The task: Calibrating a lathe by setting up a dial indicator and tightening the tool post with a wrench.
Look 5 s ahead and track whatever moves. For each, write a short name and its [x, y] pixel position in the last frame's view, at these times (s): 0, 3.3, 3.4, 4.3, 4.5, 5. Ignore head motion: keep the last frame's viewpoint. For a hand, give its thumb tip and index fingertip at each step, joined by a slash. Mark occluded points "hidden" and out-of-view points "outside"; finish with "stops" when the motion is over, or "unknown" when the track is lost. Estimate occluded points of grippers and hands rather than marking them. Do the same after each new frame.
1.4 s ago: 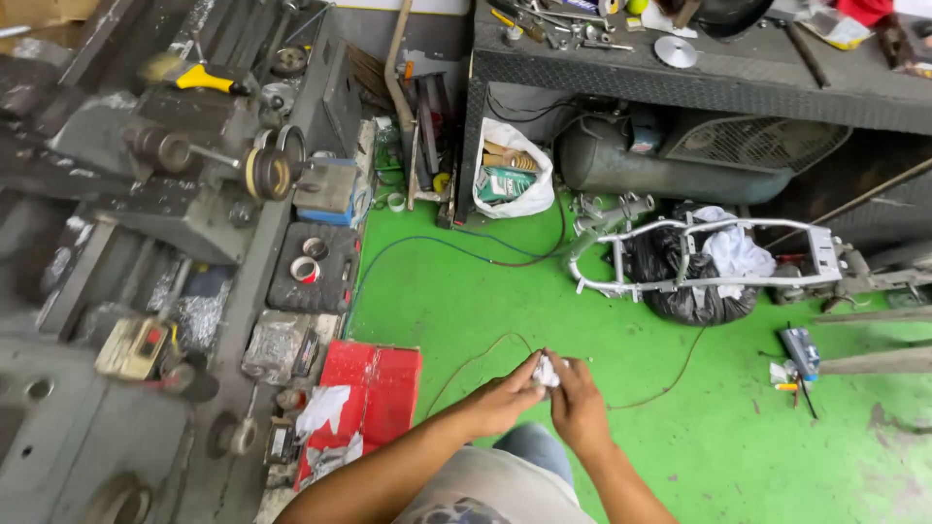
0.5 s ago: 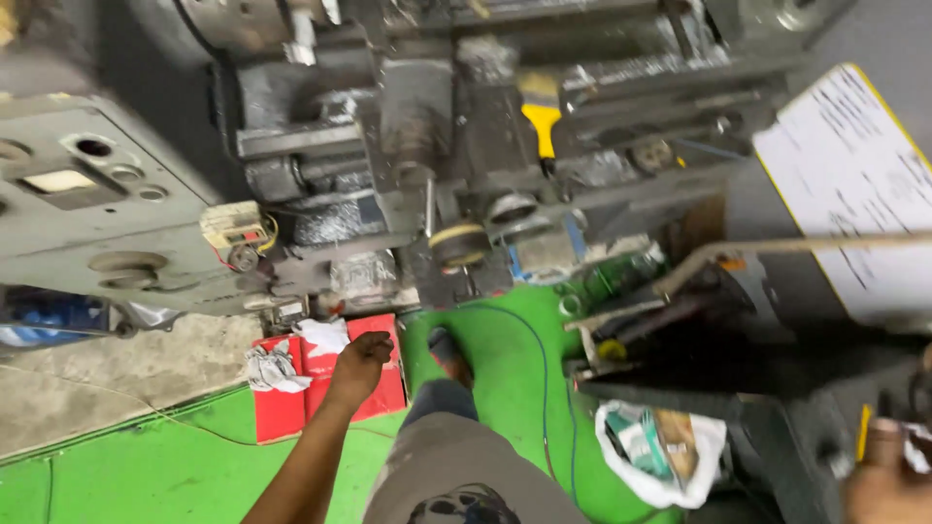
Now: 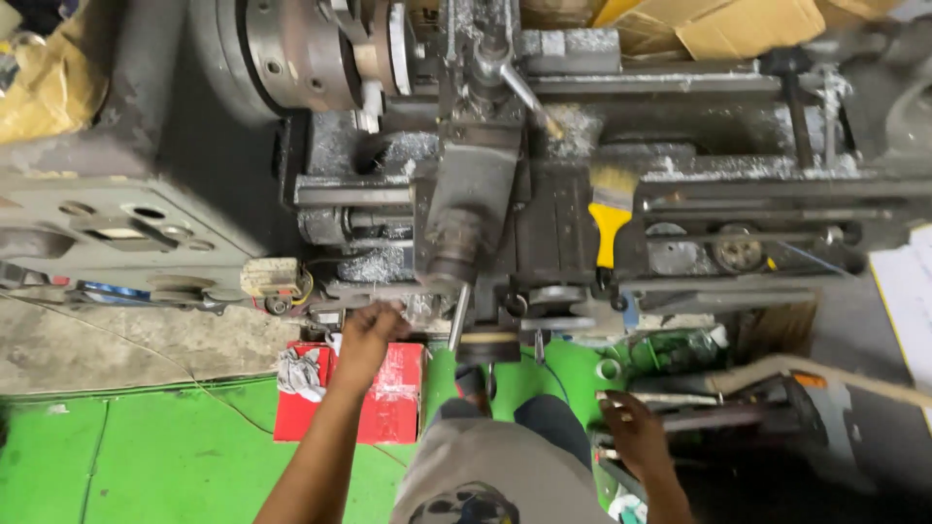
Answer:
right hand: [607, 409]/[607, 399] outside [479, 1]/outside outside outside outside

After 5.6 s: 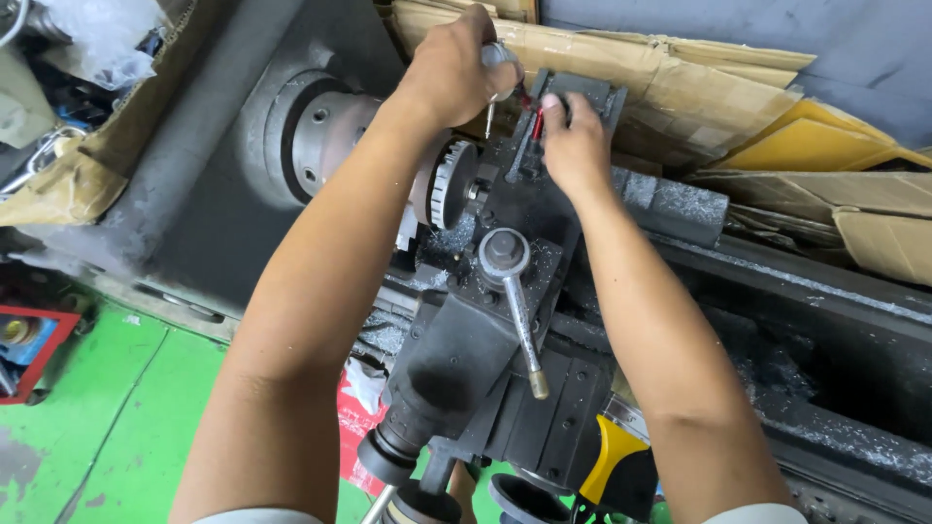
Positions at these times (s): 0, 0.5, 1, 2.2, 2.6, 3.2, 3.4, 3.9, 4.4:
dial indicator with red-armed stand: [498, 65] [472, 70] stops
left hand: [514, 70]/[487, 42] [495, 70]/[468, 49] [489, 77]/[464, 52] [493, 84]/[473, 53] [492, 84]/[473, 55] [493, 86]/[473, 55] [492, 87]/[476, 58] [493, 88]/[473, 55] [508, 83]/[463, 36]
right hand: [551, 95]/[560, 94] [524, 128]/[529, 104] [533, 139]/[529, 100] [530, 139]/[534, 98] [529, 121]/[539, 119] [530, 113]/[540, 118] [529, 138]/[531, 108] [529, 102]/[538, 122] [560, 117]/[607, 104]

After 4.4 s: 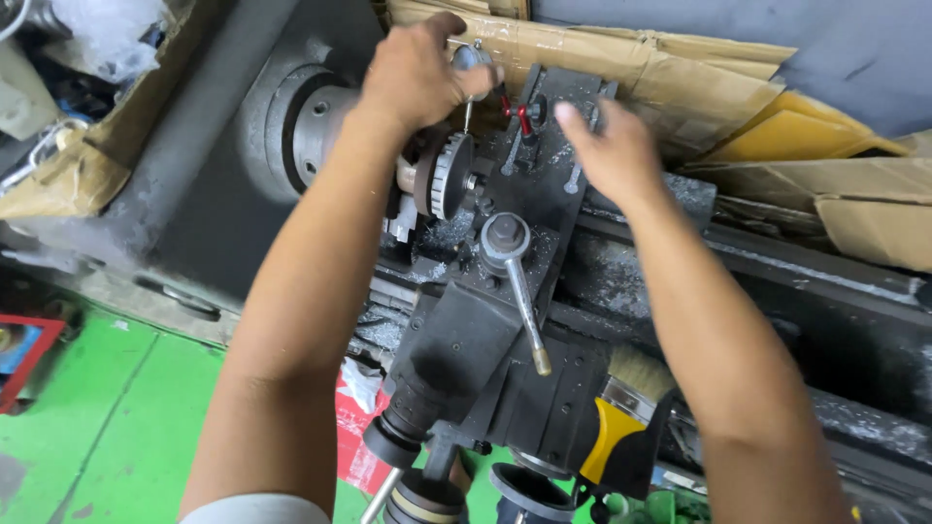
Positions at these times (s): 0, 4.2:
left hand: [507, 73]/[462, 29] [362, 234]/[361, 203]
right hand: [557, 105]/[601, 94] outside

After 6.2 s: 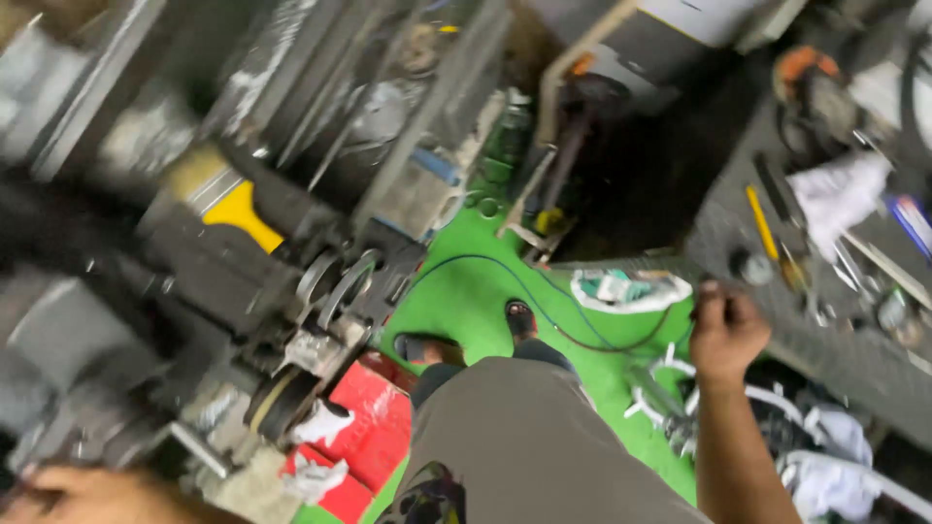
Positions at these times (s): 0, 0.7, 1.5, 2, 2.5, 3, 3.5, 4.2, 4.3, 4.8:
right hand: [711, 286]/[698, 306] [369, 92]/[365, 72] outside outside outside outside outside outside outside outside

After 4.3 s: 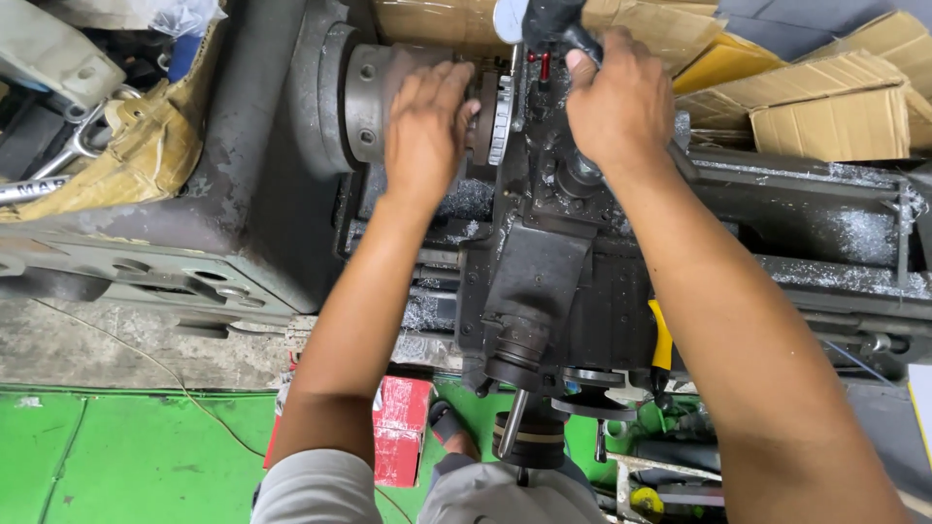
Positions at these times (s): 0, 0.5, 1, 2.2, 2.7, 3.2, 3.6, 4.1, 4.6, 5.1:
black rubber mallet: [553, 17] [558, 18] [561, 25] [543, 47] [535, 57] [536, 56] [533, 58] [530, 56] [569, 10] [566, 30]
left hand: [475, 99]/[466, 66] [453, 205]/[433, 221] [464, 43]/[453, 19] [471, 142]/[468, 120] [466, 144]/[466, 125] [466, 144]/[467, 125] [466, 145]/[466, 125] [465, 144]/[466, 125] [470, 153]/[455, 122] [463, 177]/[455, 153]
right hand: [577, 53]/[601, 52] [585, 48]/[606, 41] [588, 55]/[605, 51] [565, 74]/[567, 72] [554, 78]/[567, 69] [555, 79]/[565, 71] [555, 76]/[561, 66] [547, 79]/[564, 66] [586, 49]/[587, 46] [589, 47]/[598, 47]

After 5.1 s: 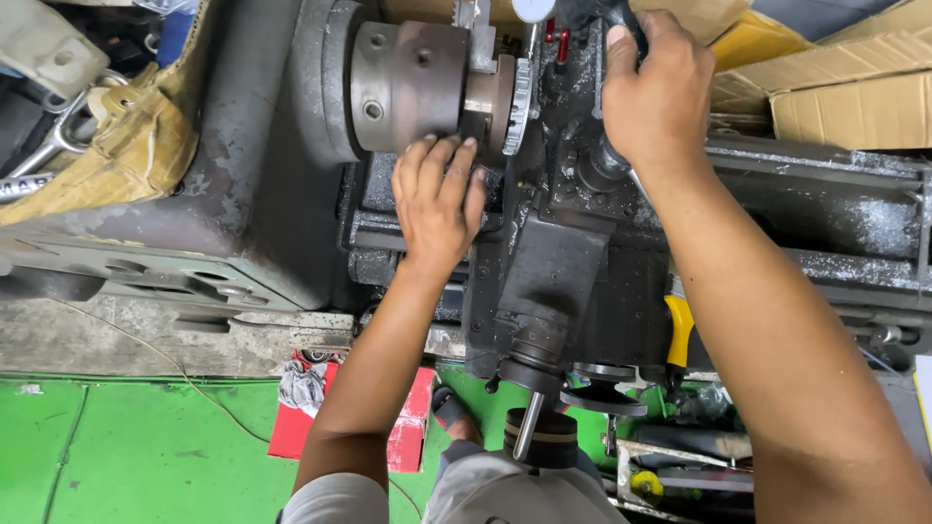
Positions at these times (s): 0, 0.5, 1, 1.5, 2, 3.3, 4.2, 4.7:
black rubber mallet: [594, 9] [598, 2] outside outside [599, 1] [588, 12] [565, 36] [558, 34]
left hand: [478, 170]/[470, 145] [476, 177]/[456, 208] [505, 35]/[489, 24] [474, 171]/[460, 184] [505, 19]/[485, 2] [475, 80]/[481, 24] [480, 116]/[474, 95] [479, 116]/[474, 94]
right hand: [620, 28]/[628, 28] [623, 27]/[632, 22] [624, 28]/[634, 18] [623, 29]/[631, 21] [626, 27]/[633, 18] [609, 46]/[608, 48] [585, 65]/[585, 69] [581, 66]/[586, 54]

